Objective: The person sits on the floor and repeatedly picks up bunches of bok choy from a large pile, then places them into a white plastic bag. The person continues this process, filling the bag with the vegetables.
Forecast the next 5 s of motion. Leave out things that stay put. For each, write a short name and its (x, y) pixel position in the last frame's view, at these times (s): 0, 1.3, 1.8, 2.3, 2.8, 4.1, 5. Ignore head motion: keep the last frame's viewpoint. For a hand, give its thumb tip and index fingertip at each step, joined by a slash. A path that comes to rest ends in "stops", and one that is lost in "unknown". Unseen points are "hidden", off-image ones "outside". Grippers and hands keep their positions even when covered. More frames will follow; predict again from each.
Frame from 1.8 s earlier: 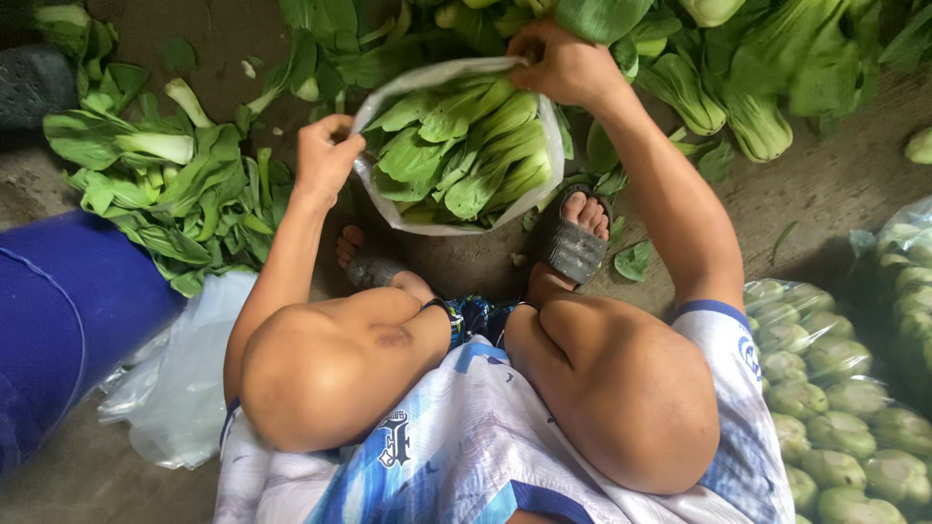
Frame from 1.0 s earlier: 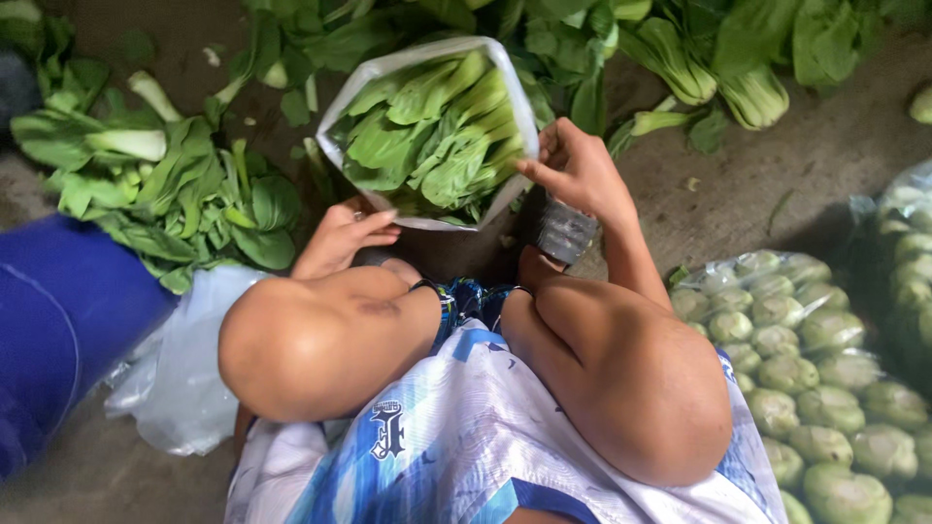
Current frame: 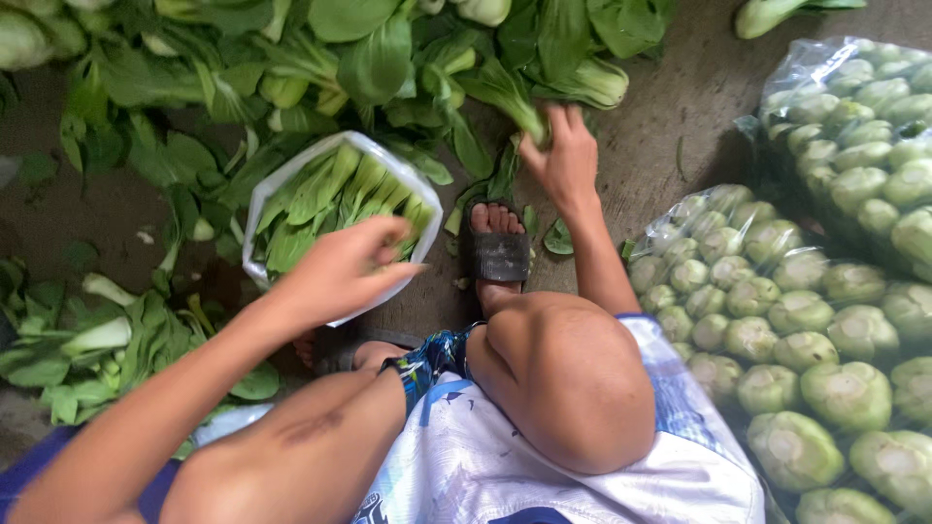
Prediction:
bunch of bok choy: (510, 99) (524, 171) (517, 151) (524, 180) (501, 178) (491, 202) (498, 150)
single bok choy head: hidden outside (639, 146) hidden hidden hidden hidden
left hand: (407, 269)/(397, 228) (508, 152)/(529, 135) (499, 125)/(514, 127) (507, 150)/(536, 144) (478, 156)/(511, 142) (482, 181)/(502, 167) (512, 165)/(494, 110)
right hand: (529, 136)/(543, 104) outside (618, 145)/(647, 89) unknown

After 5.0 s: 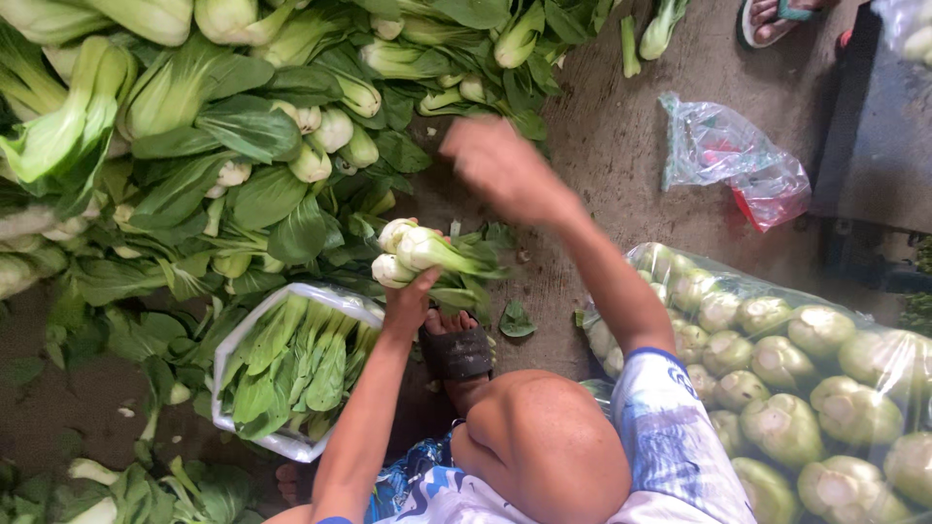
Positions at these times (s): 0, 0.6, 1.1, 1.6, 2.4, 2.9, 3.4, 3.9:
white plastic bag: (299, 371) (299, 371) (299, 371) (299, 371) (299, 371) (327, 298) (323, 320) (326, 334)
bunch of bok choy: (427, 258) (411, 243) (416, 237) (408, 255) (330, 282) (286, 392) (321, 378) (344, 385)
left hand: (440, 269)/(417, 226) (450, 273)/(402, 201) (424, 304)/(388, 202) (406, 323)/(377, 207) (268, 352)/(223, 290) (303, 409)/(306, 394) (294, 441)/(306, 426) (245, 378)/(241, 372)
right hand: (473, 174)/(453, 143) (482, 183)/(470, 163) (434, 256)/(429, 180) (416, 313)/(422, 201) (351, 339)/(304, 227) (316, 406)/(249, 380) (327, 386)/(281, 375) (335, 400)/(285, 391)

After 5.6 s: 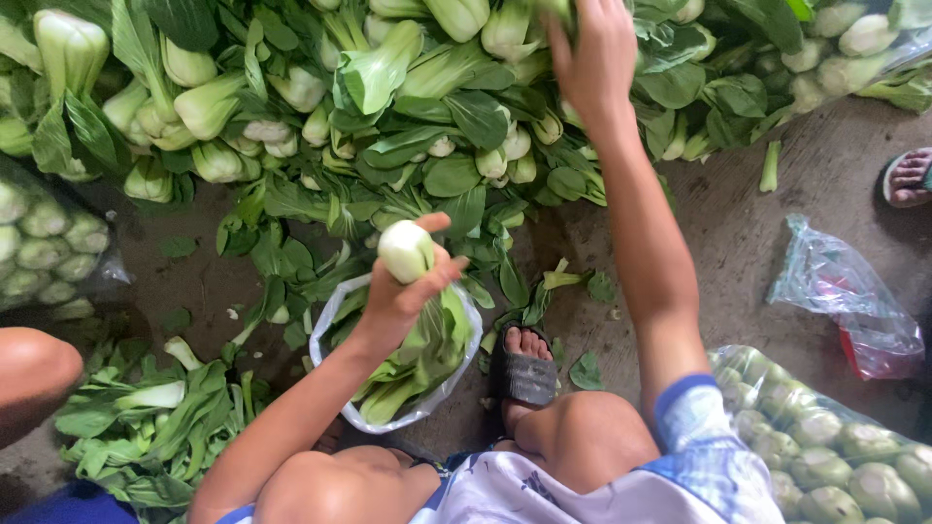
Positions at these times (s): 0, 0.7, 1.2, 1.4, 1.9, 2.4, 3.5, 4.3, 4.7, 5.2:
white plastic bag: (396, 354) (396, 354) (396, 354) (396, 354) (396, 354) (396, 354) (396, 354) (396, 354) (368, 327) (366, 330)
bunch of large bok choy: (409, 259) (414, 278) (435, 241) (407, 251) (411, 259) (407, 275) (408, 263) (417, 238) (362, 266) (396, 336)
left hand: (455, 272)/(445, 225) (398, 258)/(437, 231) (441, 287)/(425, 232) (445, 286)/(432, 232) (442, 299)/(406, 221) (448, 318)/(383, 223) (387, 346)/(363, 229) (395, 312)/(354, 229) (325, 288)/(329, 314) (324, 303)/(330, 315)
right hand: (550, 12)/outside (525, 59)/(504, 1) (467, 263)/(477, 181) (446, 268)/(427, 206) unknown

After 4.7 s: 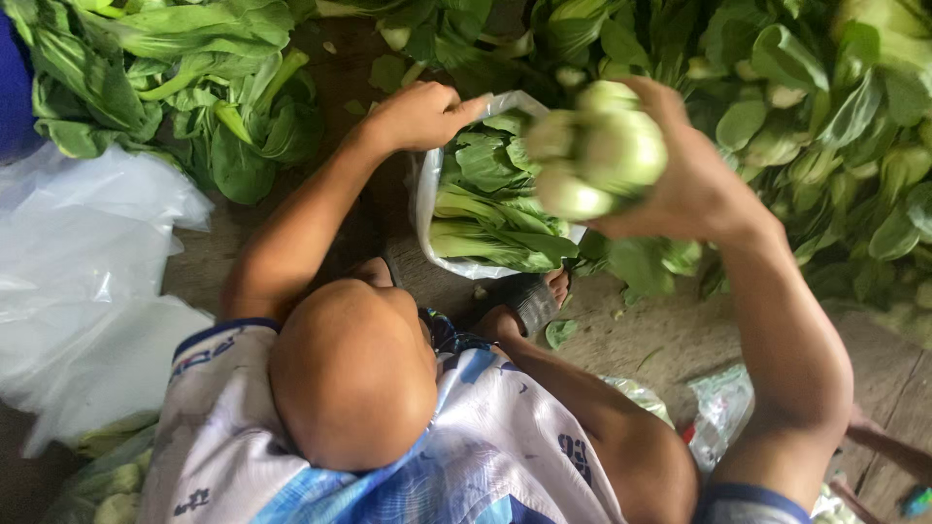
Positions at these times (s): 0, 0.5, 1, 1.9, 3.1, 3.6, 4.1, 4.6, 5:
white plastic bag: (497, 186) (512, 199) (515, 212) (480, 215) (499, 232) (494, 213) stops
bunch of large bok choy: (600, 157) (495, 210) (496, 205) stops
bunch of small bok choy: hidden hidden hidden hidden hidden (598, 211) (641, 220) (670, 352) (648, 270)
left hand: (486, 101)/(450, 121) (487, 124)/(469, 135) (464, 131)/(448, 138) (521, 230)/(558, 211) (553, 173)/(560, 170) (606, 349)/(621, 338) (656, 360)/(659, 345) (668, 372)/(692, 318) (672, 294)/(662, 273)
right hand: (602, 231)/(625, 82) (488, 236)/(483, 152) (473, 223)/(457, 157) (535, 175)/(540, 155) (543, 293)/(553, 279) (585, 228)/(623, 205) (643, 219)/(665, 203) (662, 351)/(688, 329) (644, 358)/(672, 365)

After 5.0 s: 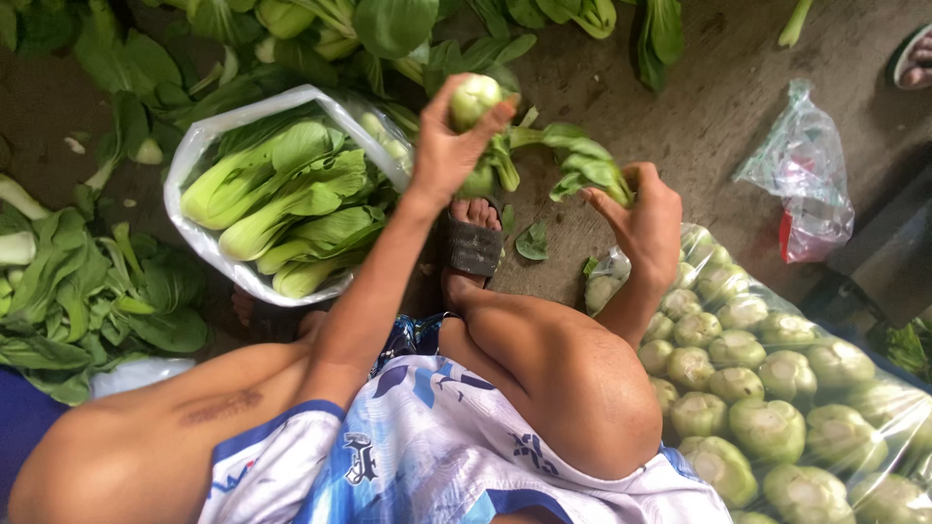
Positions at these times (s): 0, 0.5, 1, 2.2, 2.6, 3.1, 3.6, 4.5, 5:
bunch of small bok choy: (478, 114) (519, 159) (505, 132) (499, 163) (527, 150) (527, 147) (536, 160) (535, 162) (535, 149)
left hand: (512, 118)/(506, 99) (549, 185)/(558, 163) (543, 153)/(543, 101) (534, 214)/(512, 113) (538, 186)/(507, 102) (535, 179)/(499, 92) (550, 211)/(526, 114) (548, 213)/(539, 123) (556, 196)/(520, 106)
right hand: (589, 191)/(626, 172) (558, 183)/(577, 143) (523, 198)/(531, 181) (565, 117)/(601, 68) (550, 183)/(586, 123) (544, 176)/(571, 116) (548, 170)/(546, 144) (571, 205)/(554, 122) (583, 200)/(562, 125)

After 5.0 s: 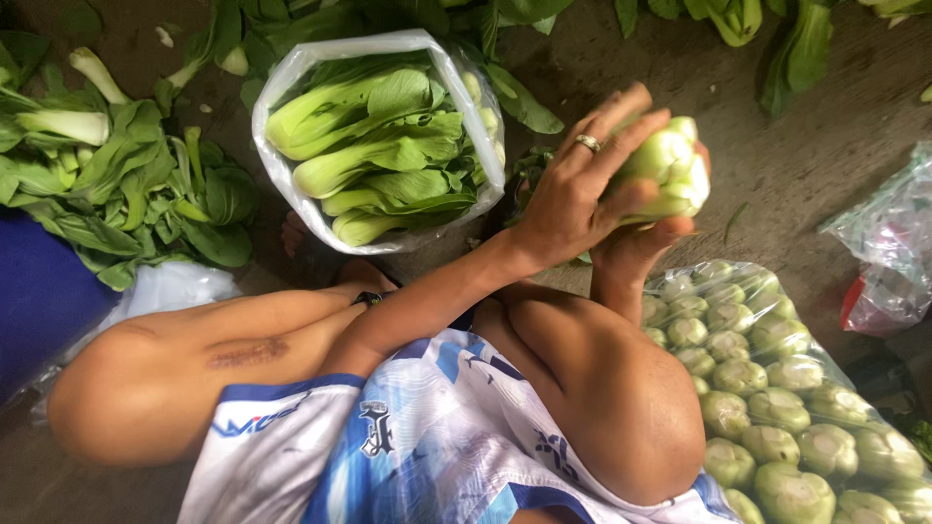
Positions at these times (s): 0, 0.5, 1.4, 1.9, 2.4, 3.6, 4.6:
white plastic bag: (379, 141) (379, 141) (387, 163) stops
bunch of small bok choy: (658, 172) (471, 207) (415, 205) (439, 197) stops
bunch of slim bok choy: hidden hidden hidden (667, 62) (575, 202) (590, 192) (570, 196)
single bok choy head: hidden hidden hidden hidden hidden outside (705, 138)
left hand: (658, 224)/(650, 118) (485, 258)/(434, 140) (450, 195)/(435, 143) (559, 224)/(565, 152) (600, 216)/(600, 189) (575, 155)/(590, 131) (571, 180)/(592, 171)
right hand: (686, 236)/(680, 145) (527, 187)/(519, 131) (496, 184)/(510, 187) (645, 111)/(683, 86) outside outside (677, 130)/(707, 107)

